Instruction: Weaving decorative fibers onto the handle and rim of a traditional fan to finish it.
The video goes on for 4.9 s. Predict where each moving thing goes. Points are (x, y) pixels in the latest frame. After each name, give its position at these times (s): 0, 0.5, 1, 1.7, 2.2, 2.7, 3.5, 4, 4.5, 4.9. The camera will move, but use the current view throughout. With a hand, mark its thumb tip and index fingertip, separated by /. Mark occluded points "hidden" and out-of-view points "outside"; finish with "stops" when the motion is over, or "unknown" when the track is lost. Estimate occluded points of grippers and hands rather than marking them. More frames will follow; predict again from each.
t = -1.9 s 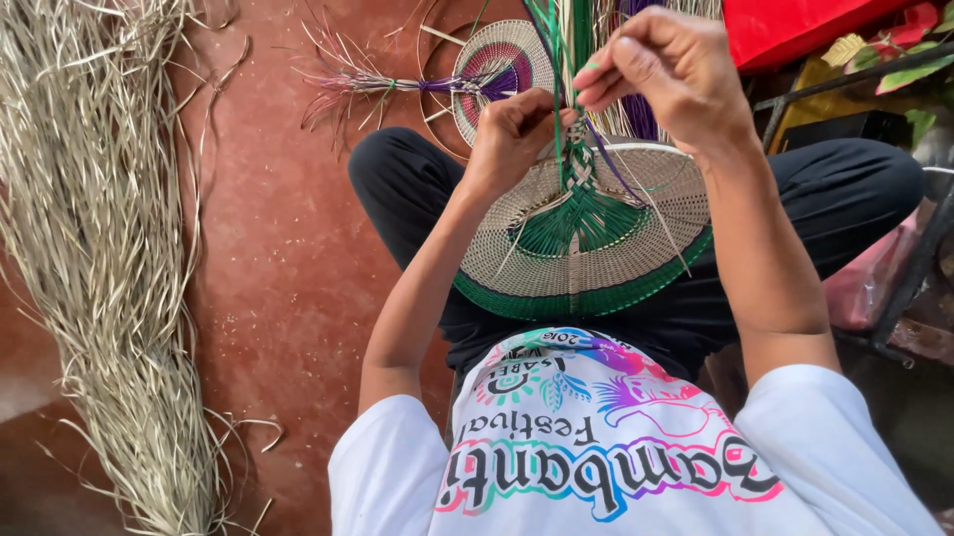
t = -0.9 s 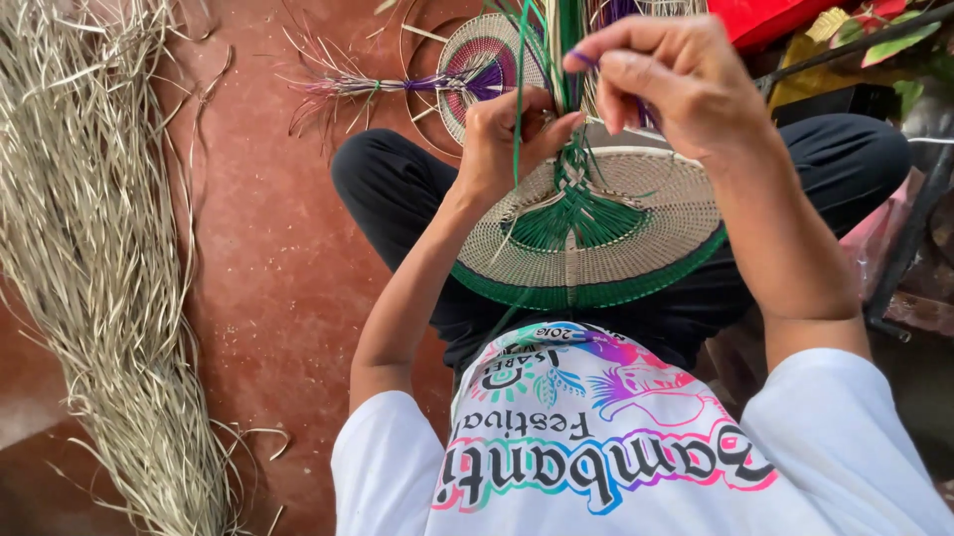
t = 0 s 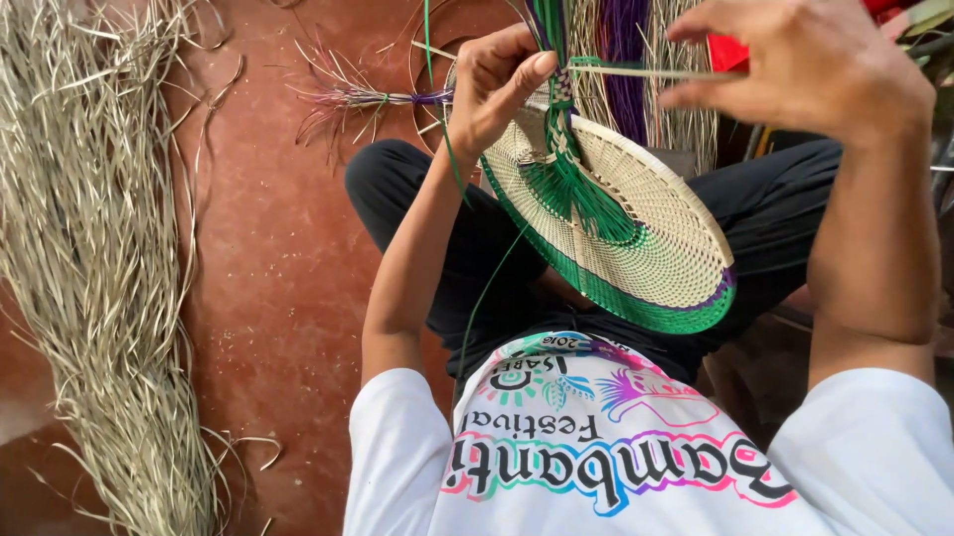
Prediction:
green and beige woven fan: (596, 213) (602, 190) (599, 194) (583, 217) (559, 222) (558, 217) (537, 212) (534, 208) (522, 224) (528, 215)
left hand: (553, 61)/(562, 60) (560, 88)/(561, 81) (568, 97)/(552, 105) (543, 131)/(533, 111) (517, 110)/(500, 126) (524, 110)/(501, 117) (500, 110)/(516, 105) (503, 112)/(515, 100) (500, 96)/(504, 82) (500, 106)/(505, 92)

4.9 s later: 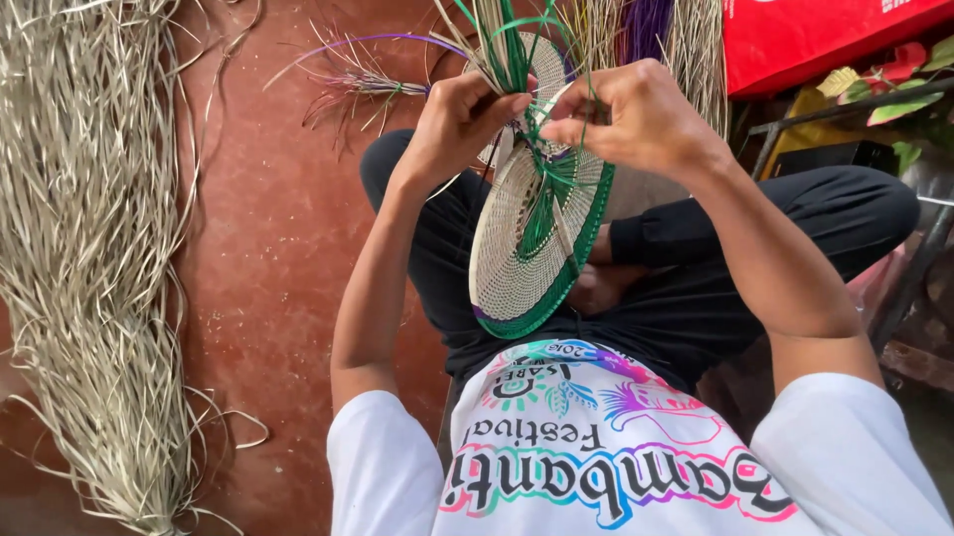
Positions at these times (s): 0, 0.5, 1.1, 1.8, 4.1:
green and beige woven fan: (543, 220) (548, 222) (551, 216) (596, 228) (610, 175)
left hand: (523, 105)/(528, 91) (536, 121)/(538, 106) (532, 115)/(545, 108) (594, 125)/(586, 130) (599, 68)/(584, 74)
right hand: (555, 133)/(560, 120) (560, 113)/(555, 124) (581, 134)/(575, 100) (625, 65)/(630, 40) unknown

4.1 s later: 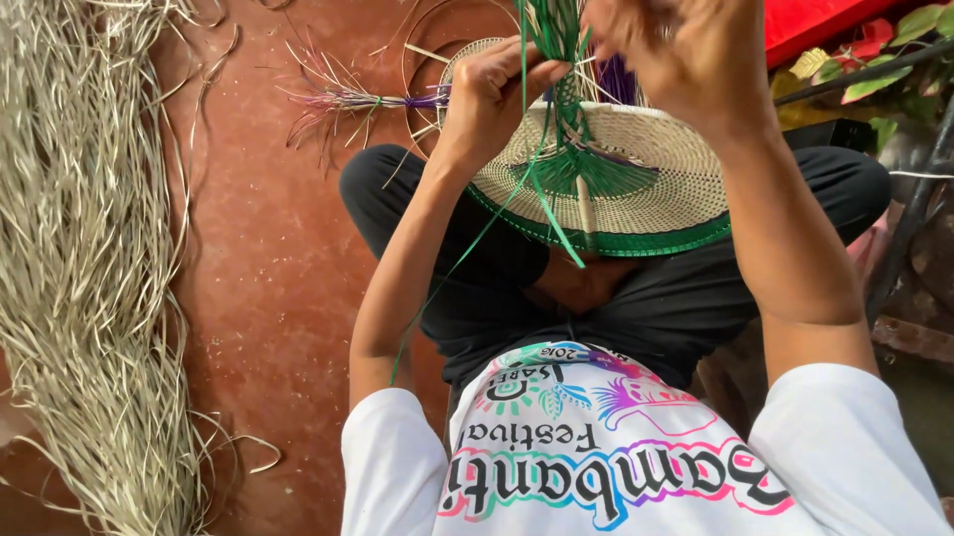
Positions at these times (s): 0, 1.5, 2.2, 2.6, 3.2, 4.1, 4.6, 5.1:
green and beige woven fan: (584, 173) (569, 200) (547, 220) (542, 244) (542, 252) (546, 247) (525, 227) (540, 232)
left hand: (564, 68)/(551, 76) (524, 109)/(495, 114) (504, 110)/(507, 112) (524, 150)/(519, 125) (528, 162)/(526, 148) (548, 153)/(545, 158) (486, 137)/(475, 139) (519, 130)/(508, 131)

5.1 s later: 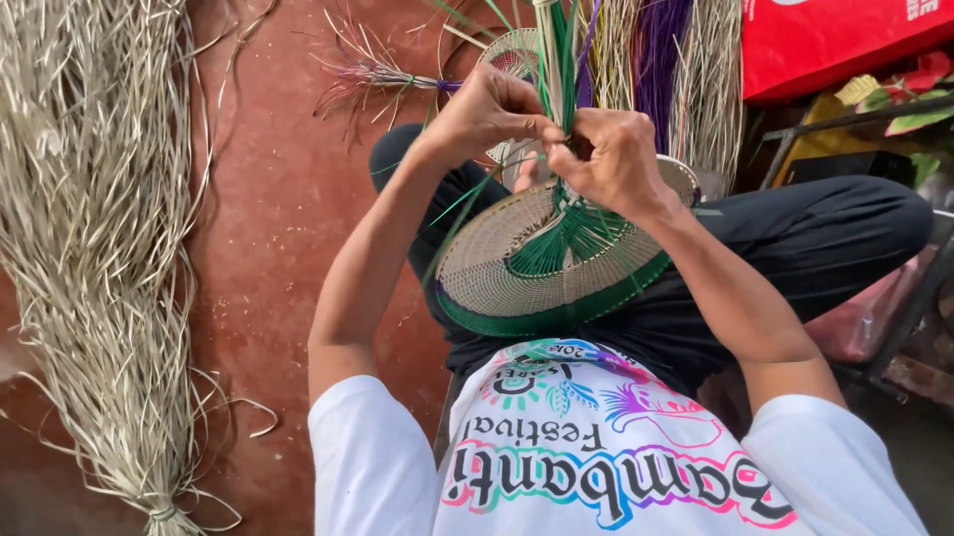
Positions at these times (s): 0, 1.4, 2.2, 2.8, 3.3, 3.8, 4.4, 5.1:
green and beige woven fan: (565, 238) (597, 227) (653, 186) (644, 185) (638, 202) (626, 203) (596, 228) (576, 238)
left hand: (557, 133)/(545, 133) (613, 127)/(584, 129) (684, 83)/(631, 87) (638, 86)/(606, 93) (611, 111)/(603, 109) (587, 99)/(561, 103) (557, 94)/(544, 113) (570, 117)/(557, 112)
right hand: (555, 144)/(558, 147) (669, 81)/(635, 77) unknown

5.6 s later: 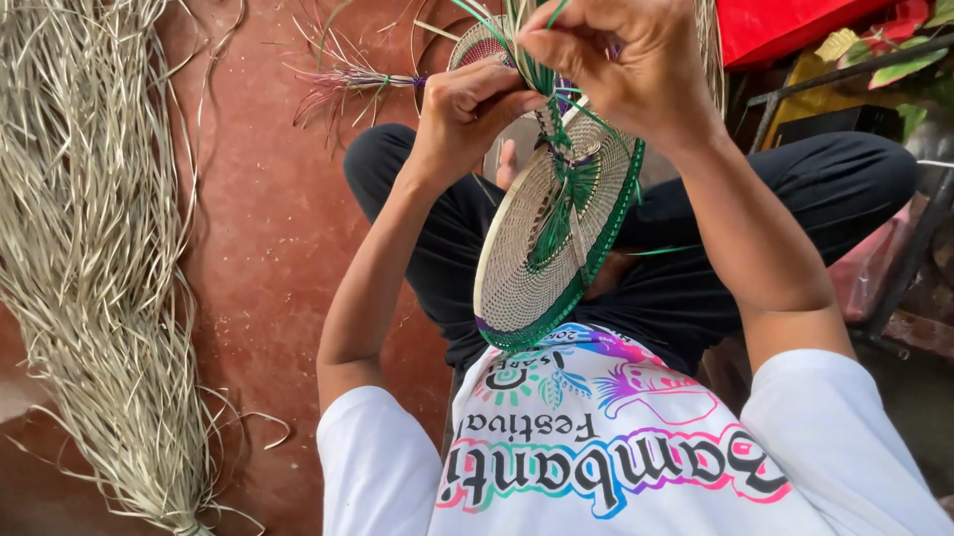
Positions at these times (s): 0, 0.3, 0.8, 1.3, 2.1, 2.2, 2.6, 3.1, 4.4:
green and beige woven fan: (558, 220) (547, 221) (554, 220) (557, 205) (548, 199) (547, 200) (547, 201) (552, 200) (608, 146)
left hand: (541, 103)/(534, 92) (532, 82)/(506, 97) (541, 100)/(515, 99) (544, 92)/(514, 111) (524, 82)/(495, 103) (525, 79)/(499, 101) (540, 101)/(525, 81) (541, 94)/(514, 105) (580, 14)/(578, 10)
right hand: (530, 41)/(533, 41) (520, 238)/(532, 218) (556, 99)/(563, 112) outside/(600, 11) (566, 86)/(566, 96) (552, 136)/(564, 143) (568, 91)/(567, 99) (555, 37)/(574, 39) (944, 101)/(864, 81)

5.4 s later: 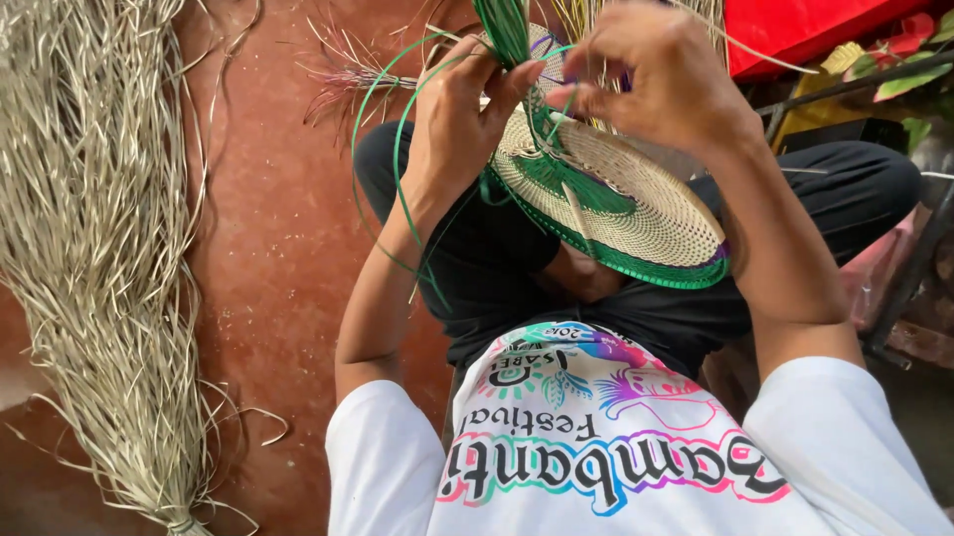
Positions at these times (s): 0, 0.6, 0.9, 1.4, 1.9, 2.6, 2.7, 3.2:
green and beige woven fan: (589, 191) (577, 196) (586, 198) (570, 211) (536, 216) (540, 227) (545, 227) (535, 235)
left hand: (541, 73)/(513, 75) (503, 74)/(499, 87) (514, 90)/(507, 107) (490, 102)/(492, 105) (459, 91)/(445, 83) (525, 109)/(526, 111) (532, 110)/(530, 113) (518, 91)/(485, 119)
right hand: (552, 108)/(571, 84) outside (469, 90)/(454, 69) (448, 62)/(438, 50) (453, 115)/(442, 94) (535, 119)/(538, 100) (557, 79)/(564, 44) (530, 211)/(522, 202)

